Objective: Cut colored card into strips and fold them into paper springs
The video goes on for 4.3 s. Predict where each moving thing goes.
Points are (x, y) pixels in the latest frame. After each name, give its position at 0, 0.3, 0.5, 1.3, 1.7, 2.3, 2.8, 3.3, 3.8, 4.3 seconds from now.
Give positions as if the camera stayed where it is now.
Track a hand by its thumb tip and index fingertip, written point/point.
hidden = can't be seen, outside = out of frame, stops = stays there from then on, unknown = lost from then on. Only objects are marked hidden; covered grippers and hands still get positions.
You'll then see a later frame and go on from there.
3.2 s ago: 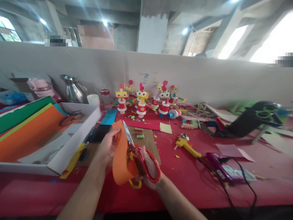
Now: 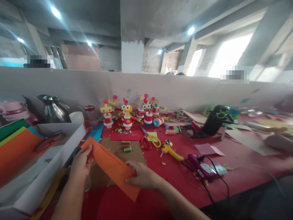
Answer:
orange card strip: (111, 165) (117, 160) (119, 161) (118, 138) (114, 142) stops
orange card strip: (114, 170) (117, 163) (119, 163) (110, 143) (100, 149) (115, 162) (115, 161) (114, 167) stops
left hand: (95, 145)/(89, 150) (94, 152)/(90, 145) (96, 155)/(93, 146) (97, 146)/(89, 139) (85, 151)/(84, 144) (132, 167)/(132, 165) (133, 165)/(131, 165) (130, 163)/(127, 167) (132, 163)/(125, 168) (132, 162)/(122, 169)
right hand: (126, 183)/(122, 169) (141, 169)/(140, 162) (146, 164)/(143, 158) (140, 134)/(140, 128) (149, 145)/(146, 145) (145, 162)/(142, 161) (141, 163)/(140, 163) (141, 161)/(143, 162) (142, 161)/(146, 162) (143, 160)/(147, 161)

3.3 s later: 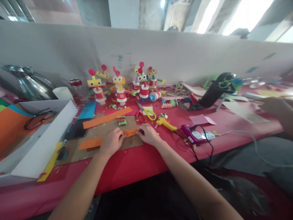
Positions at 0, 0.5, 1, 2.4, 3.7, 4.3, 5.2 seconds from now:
left hand: (125, 135)/(122, 138) (127, 134)/(120, 139) (127, 134)/(118, 140) (113, 139)/(110, 143) (119, 152)/(115, 141) (112, 157)/(102, 144) (106, 154)/(98, 143)
right hand: (136, 132)/(138, 133) (137, 133)/(140, 133) (138, 132)/(141, 133) (126, 148)/(122, 138) (120, 150)/(117, 139) (118, 151)/(118, 139) (136, 141)/(139, 134)

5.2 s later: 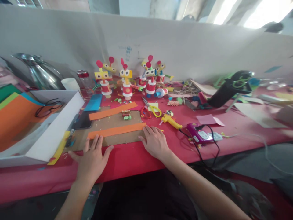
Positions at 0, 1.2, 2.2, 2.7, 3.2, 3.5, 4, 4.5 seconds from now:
left hand: (111, 146)/(103, 135) (125, 128)/(128, 127) (122, 130)/(128, 130) (123, 129)/(130, 131) (126, 130)/(132, 132) (123, 130)/(129, 130) (107, 132)/(111, 132) (96, 131)/(101, 131)
right hand: (141, 135)/(143, 130) (139, 130)/(139, 127) (146, 129)/(138, 129) (143, 131)/(140, 132) (143, 132)/(138, 127) (136, 138)/(132, 129) stops

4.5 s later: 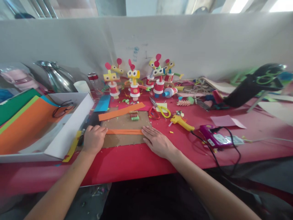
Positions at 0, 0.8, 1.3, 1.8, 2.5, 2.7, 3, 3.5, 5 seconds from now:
orange card strip: (122, 131) (121, 131) (121, 131) (122, 132) (123, 132) (124, 132) (125, 132) (122, 131) (116, 131)
left hand: (105, 131)/(109, 131) (103, 131)/(106, 129) (110, 136)/(104, 129) (113, 139)/(108, 130) (114, 140)/(110, 130) (114, 140)/(107, 130) (126, 130)/(125, 126) (138, 129)/(139, 127) (138, 126)/(144, 122)
right hand: (145, 138)/(140, 130) (145, 138)/(141, 130) (145, 138)/(142, 130) (126, 140)/(124, 130) (146, 140)/(143, 130) (153, 141)/(149, 131) (151, 132)/(148, 131) (147, 127)/(146, 127) (145, 119)/(145, 120)

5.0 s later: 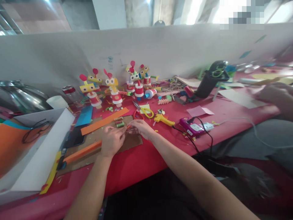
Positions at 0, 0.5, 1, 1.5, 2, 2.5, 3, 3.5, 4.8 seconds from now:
orange card strip: (101, 144) (102, 147) (110, 141) (118, 145) (119, 149) (112, 139) (115, 139) (110, 142) (106, 144)
left hand: (124, 132)/(129, 128) (124, 131)/(125, 132) (129, 128)/(127, 129) (128, 129)/(127, 130) (129, 134)/(129, 135) (112, 142)/(116, 140) (118, 137)/(121, 137) (102, 147)/(109, 143) (88, 156)/(96, 149)
right hand: (129, 124)/(129, 125) (127, 128)/(126, 127) (127, 123)/(129, 125) (128, 120)/(129, 124) (133, 120)/(134, 123) (133, 125)/(135, 125) (133, 129)/(136, 125) (135, 129)/(136, 126) (137, 129)/(133, 126)

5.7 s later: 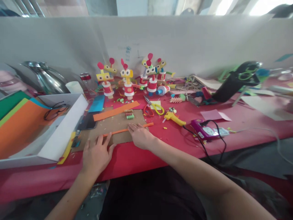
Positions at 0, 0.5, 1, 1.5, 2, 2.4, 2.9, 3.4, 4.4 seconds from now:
orange card strip: (120, 131) (120, 131) (124, 130) (124, 130) (124, 131) (117, 129) (122, 119) (126, 111) (107, 114)
left hand: (113, 144)/(110, 133) (113, 144)/(112, 133) (113, 144)/(110, 133) (112, 143)/(98, 134) (134, 128)/(135, 128) (129, 123)/(131, 123) (121, 119)/(122, 121) (105, 114)/(104, 115) (116, 113)/(115, 114)
right hand: (132, 135)/(126, 129) (118, 143)/(117, 132) (144, 132)/(141, 126) (151, 131)/(147, 125) (150, 125)/(147, 127) (141, 118)/(139, 118) (144, 109)/(146, 110) (156, 105)/(159, 107) (136, 117)/(137, 117)

